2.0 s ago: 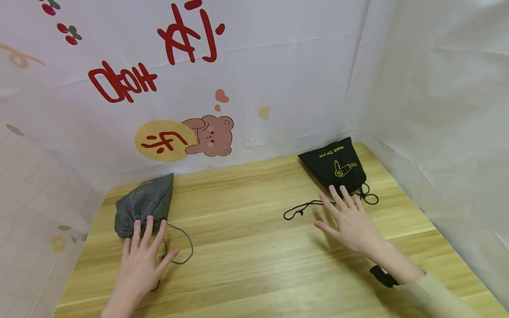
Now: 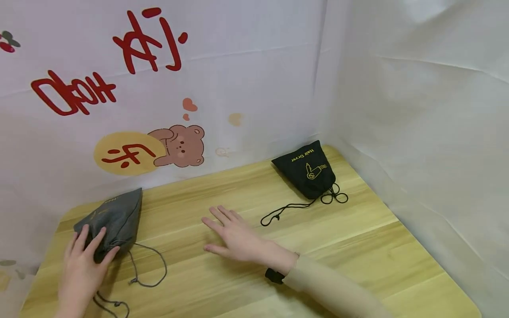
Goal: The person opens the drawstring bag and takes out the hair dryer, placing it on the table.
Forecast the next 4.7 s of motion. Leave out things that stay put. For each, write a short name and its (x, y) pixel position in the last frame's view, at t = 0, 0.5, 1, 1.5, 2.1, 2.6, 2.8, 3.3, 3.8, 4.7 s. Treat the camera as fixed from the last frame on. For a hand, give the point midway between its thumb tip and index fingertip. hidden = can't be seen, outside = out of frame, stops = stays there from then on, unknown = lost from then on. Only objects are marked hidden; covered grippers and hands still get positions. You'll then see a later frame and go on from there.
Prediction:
gray drawstring bag: (114, 222) (114, 222) (114, 223) (112, 223) (142, 214) (158, 209) (161, 208) (173, 208) (189, 206) (191, 206)
left hand: (108, 237) (112, 244) (101, 243) (112, 240) (145, 232) (164, 228) (170, 227) (185, 225) (205, 224) (203, 224)
right hand: (202, 234) (193, 234) (175, 236) (167, 238) (165, 236) (172, 228) (177, 228) (191, 228) (207, 229) (215, 229)

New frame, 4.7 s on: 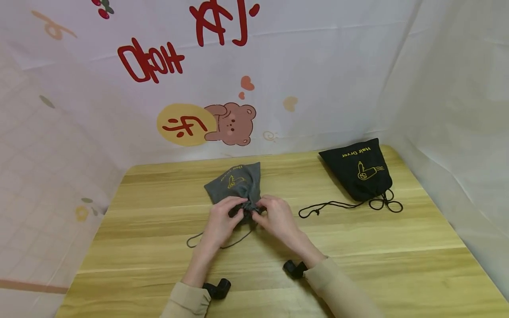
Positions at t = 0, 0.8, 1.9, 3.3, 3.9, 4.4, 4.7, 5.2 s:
left hand: (245, 205) (243, 202) (246, 201) (235, 196) (216, 190) (219, 190) (214, 193) (209, 193)
right hand: (255, 212) (254, 208) (258, 209) (259, 211) (264, 208) (262, 211) (265, 213) (266, 214)

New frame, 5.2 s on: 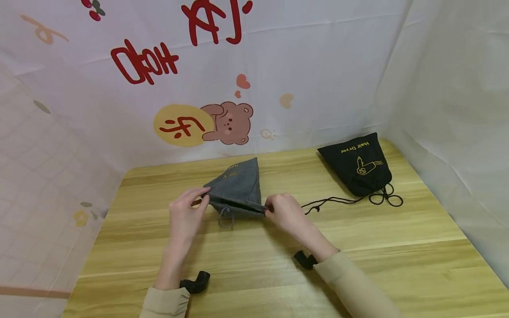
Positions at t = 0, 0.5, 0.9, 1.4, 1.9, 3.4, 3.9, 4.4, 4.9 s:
left hand: (208, 193) (214, 194) (206, 194) (211, 194) (217, 195) (225, 195) (228, 189) (232, 192) (227, 191)
right hand: (265, 213) (268, 213) (268, 215) (267, 214) (272, 213) (270, 218) (256, 219) (255, 210) (253, 209)

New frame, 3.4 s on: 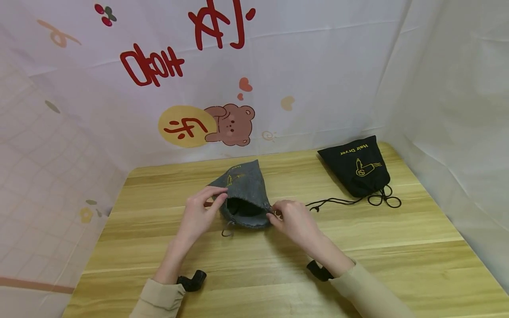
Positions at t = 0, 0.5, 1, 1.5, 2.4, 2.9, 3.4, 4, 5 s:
dark folding hair dryer: hidden hidden hidden hidden (245, 200) (245, 200) (244, 198) (246, 196) (254, 210)
right hand: (270, 217) (257, 217) (256, 209) (254, 208) (249, 203) (247, 204) (248, 201) (250, 197) (257, 213)

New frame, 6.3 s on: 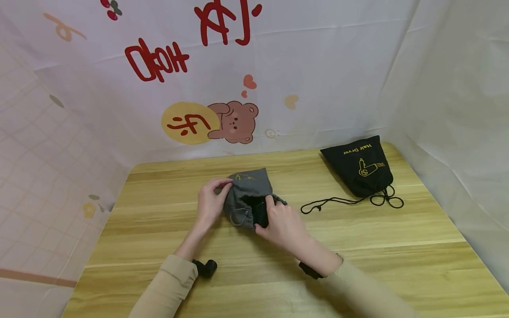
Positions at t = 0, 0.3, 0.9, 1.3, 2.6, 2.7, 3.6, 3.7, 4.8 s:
gray drawstring bag: (247, 192) (247, 190) (244, 191) (246, 191) (242, 189) (241, 188) (239, 188) (239, 187) (234, 184)
dark folding hair dryer: (259, 211) (262, 209) (260, 211) (259, 217) (256, 217) (257, 217) (255, 218) (255, 218) (245, 230)
left hand: (232, 183) (234, 186) (234, 198) (233, 192) (229, 194) (228, 193) (226, 188) (226, 188) (216, 181)
right hand: (261, 215) (265, 213) (264, 213) (262, 218) (264, 217) (265, 217) (267, 218) (268, 217) (267, 226)

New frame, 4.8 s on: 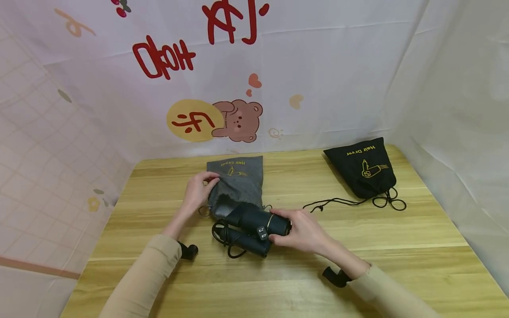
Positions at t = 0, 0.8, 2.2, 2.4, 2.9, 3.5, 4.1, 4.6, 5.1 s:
dark folding hair dryer: (248, 228) (234, 240) (226, 239) stops
left hand: (219, 179) (220, 190) (220, 182) (222, 178) (235, 181) (263, 188) (288, 195) (302, 199) (310, 201)
right hand: (270, 225) (251, 231) (255, 225) (270, 220) (315, 203) (364, 190) (374, 190) (372, 190) (356, 188)

